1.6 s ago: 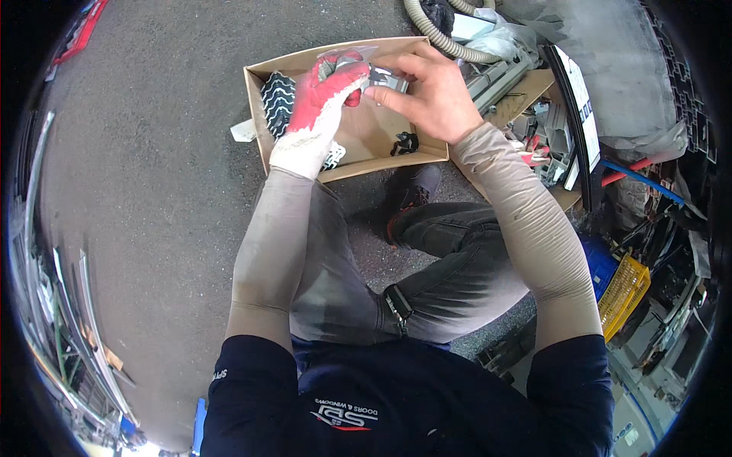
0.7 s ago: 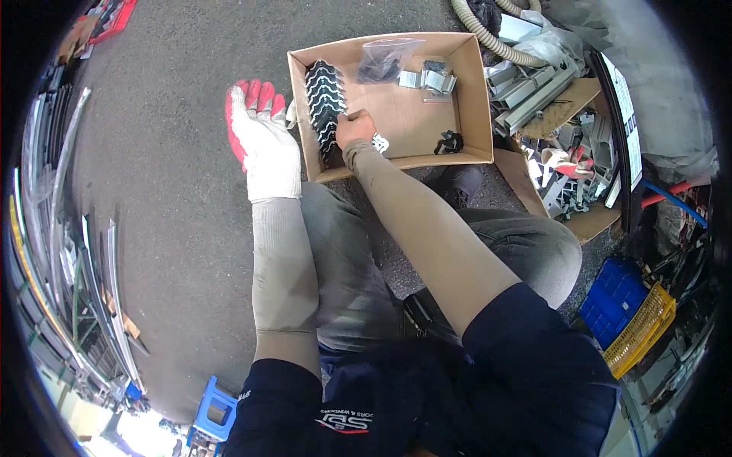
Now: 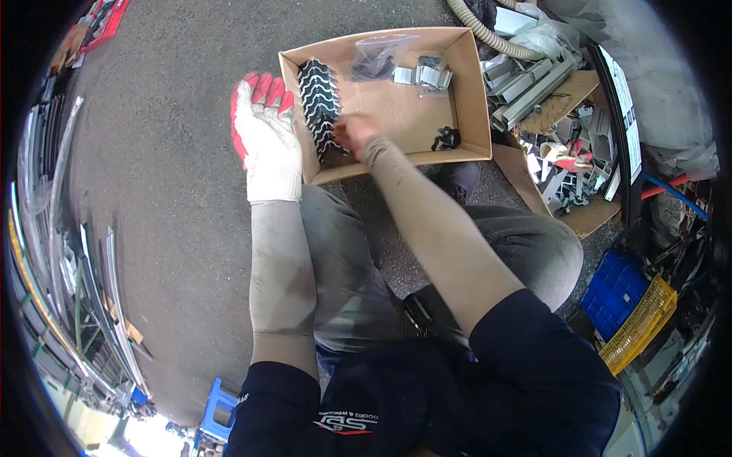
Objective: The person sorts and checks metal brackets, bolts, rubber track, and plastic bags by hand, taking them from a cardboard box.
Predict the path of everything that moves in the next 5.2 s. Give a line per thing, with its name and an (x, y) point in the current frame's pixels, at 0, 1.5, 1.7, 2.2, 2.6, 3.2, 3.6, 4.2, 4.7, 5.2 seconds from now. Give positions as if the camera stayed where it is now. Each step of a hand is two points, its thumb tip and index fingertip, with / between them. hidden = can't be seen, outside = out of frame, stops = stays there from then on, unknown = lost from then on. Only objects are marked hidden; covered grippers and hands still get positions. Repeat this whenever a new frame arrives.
silver metal corner bracket: hidden (393, 80) (373, 86) (352, 88) (376, 74) (403, 58) stops
black plastic corner clip: hidden hidden hidden hidden (428, 36) (407, 58) (410, 62) (411, 65) (411, 64) (411, 57)
left hand: (248, 76)/(263, 68) (366, 69)/(366, 70) (360, 53)/(370, 58) (322, 59)/(339, 66) (346, 53)/(370, 50) (367, 40)/(377, 31) (371, 41)/(381, 28) (391, 48)/(383, 33) unknown
right hand: (347, 114)/(345, 116) (397, 84)/(400, 78) (413, 91)/(412, 89) (438, 137)/(437, 132) (434, 57)/(440, 47) (430, 60)/(425, 52) (423, 59)/(423, 54) (421, 58)/(426, 53) (418, 58)/(428, 52) (412, 66)/(424, 50)

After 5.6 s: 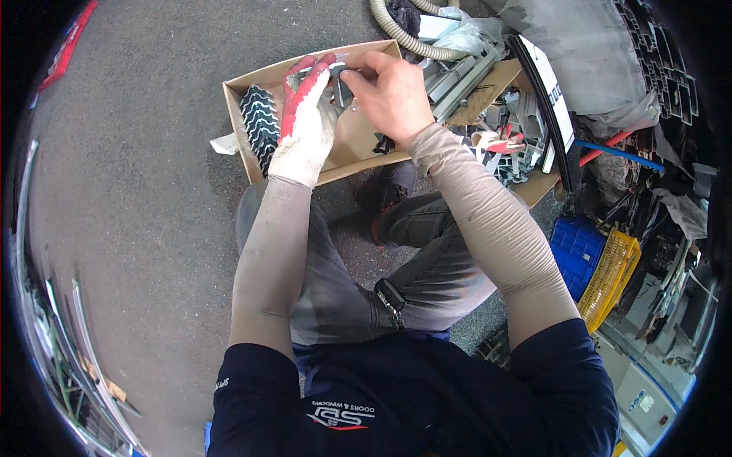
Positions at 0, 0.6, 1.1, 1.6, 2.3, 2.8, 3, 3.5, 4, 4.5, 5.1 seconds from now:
silver metal corner bracket: (333, 79) (334, 79) (334, 74) (340, 66) (328, 77) (357, 60) (321, 86) (314, 96) (313, 88) (340, 81) (343, 77)
black plastic corner clip: hidden hidden hidden hidden hidden hidden hidden hidden (366, 121) (351, 79) (347, 72)
left hand: (319, 69)/(311, 59) (314, 67)/(320, 58) (311, 69)/(322, 62) (322, 70)/(332, 59) (309, 70)/(319, 62) (322, 70)/(327, 63) (307, 72)/(321, 69) (289, 81)/(306, 82) (287, 76)/(306, 74) (307, 65)/(332, 55) (336, 84)/(345, 60)
right hand: (345, 78)/(351, 66) (341, 77)/(355, 74) (330, 84)/(343, 96) (336, 68)/(357, 77) (340, 82)/(353, 83) (347, 77)/(371, 71) (328, 106)/(338, 86) (368, 145)/(370, 139) (371, 128)/(372, 125) (370, 75)/(365, 73) (368, 71)/(366, 67)

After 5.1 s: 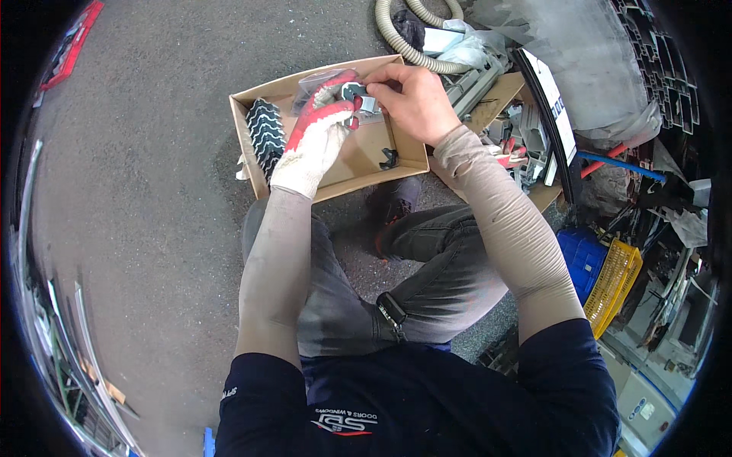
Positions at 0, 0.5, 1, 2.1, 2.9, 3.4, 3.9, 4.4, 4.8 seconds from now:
silver metal corner bracket: (350, 95) (352, 95) (346, 95) (357, 89) (351, 95) (296, 102) (275, 173) (277, 168) (271, 170)
left hand: (344, 102)/(352, 77) (351, 107)/(354, 79) (339, 99)/(347, 78) (350, 95)/(355, 83) (341, 94)/(353, 89) (245, 98)/(247, 95) (197, 130)/(206, 125) (213, 122)/(220, 116) (208, 127)/(218, 118)
right hand: (375, 90)/(373, 85) (368, 92)/(376, 84) (358, 94)/(367, 92) (362, 88)/(372, 97) (364, 92)/(375, 102) (314, 122)/(319, 108) (275, 169)/(288, 160) (271, 157)/(276, 160) (267, 151)/(272, 156)

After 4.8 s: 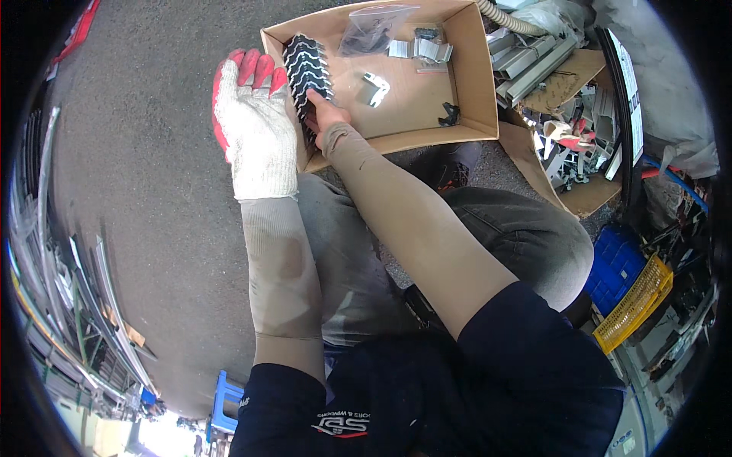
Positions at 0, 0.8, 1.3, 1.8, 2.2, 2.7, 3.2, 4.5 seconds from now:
silver metal corner bracket: (375, 88) (395, 76) (402, 65) (392, 65) (395, 67) (423, 48) (425, 12) (409, 2)
black plastic corner clip: hidden hidden hidden hidden (447, 109) (414, 5) (433, 17) (409, 24)
left hand: (225, 66)/(241, 55) (302, 32)/(315, 30) (345, 34)/(360, 42) (316, 38)/(339, 44) (312, 36)/(334, 40) (351, 23)/(370, 16) (414, 33)/(391, 8) (382, 25)/(359, 12)
right hand: (308, 93)/(313, 99) (383, 81)/(404, 78) (412, 72)/(419, 73) (441, 113)/(439, 112) (444, 100)/(443, 95) (445, 27)/(431, 17) (459, 28)/(459, 24) (421, 45)/(438, 44)

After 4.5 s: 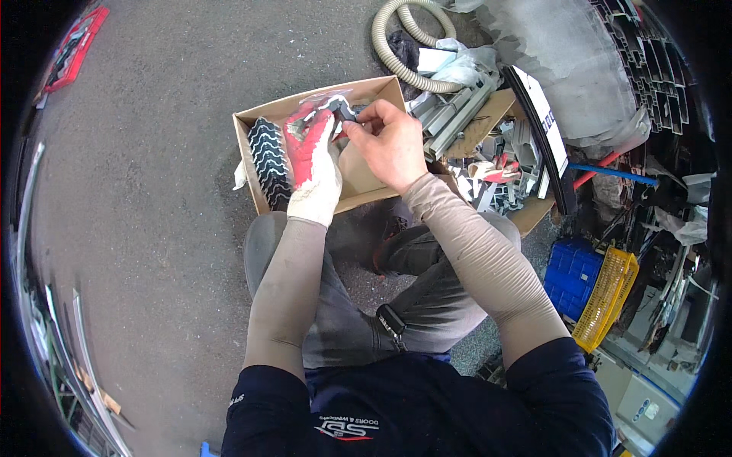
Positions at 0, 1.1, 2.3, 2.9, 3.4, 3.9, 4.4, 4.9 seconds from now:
silver metal corner bracket: (335, 110) (333, 115) (334, 113) (348, 121) (348, 115) (345, 104) (310, 125) (320, 138)
left hand: (324, 115)/(308, 104) (323, 122)/(317, 106) (318, 118)/(318, 108) (321, 117)/(322, 103) (309, 110)/(326, 98) (314, 118)/(317, 92) (305, 109)/(312, 106) (307, 127)/(308, 125)
right hand: (350, 127)/(363, 124) (341, 122)/(358, 126) (344, 120)/(356, 138) (336, 132)/(356, 123) (341, 120)/(362, 112) (334, 129)/(358, 98) (354, 118)/(361, 108) (372, 175)/(373, 172)

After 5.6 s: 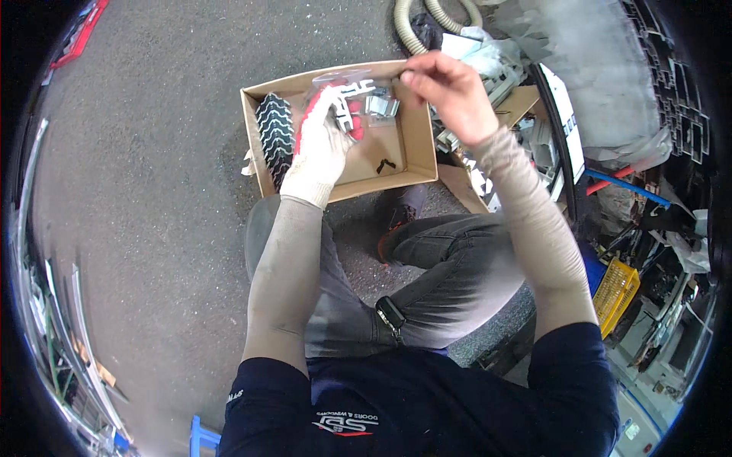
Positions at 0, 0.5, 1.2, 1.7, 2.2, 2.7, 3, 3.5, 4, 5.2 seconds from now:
silver metal corner bracket: (349, 101) (366, 109) (367, 102) (372, 108) (374, 113) (374, 120) (378, 105) (368, 96) (326, 88) (281, 181)
black plastic corner clip: (406, 73) (374, 104) (371, 99) (378, 107) (380, 106) (376, 121) (387, 106) (370, 96) (331, 90) hidden
left hand: (322, 91)/(344, 86) (348, 95)/(373, 86) (369, 115)/(370, 86) (370, 118)/(378, 95) (364, 101)/(383, 94) (368, 108)/(382, 97) (365, 103)/(376, 95) (356, 99)/(366, 98) (300, 89)/(308, 76) (203, 135)/(212, 125)
right hand: (404, 82)/(398, 75) (392, 109)/(392, 98) (391, 103)/(389, 86) (387, 99)/(387, 94) (384, 102)/(390, 105) (378, 112)/(386, 109) (378, 111)/(379, 109) (379, 100)/(383, 107) (334, 106)/(344, 88) (297, 152)/(310, 154)

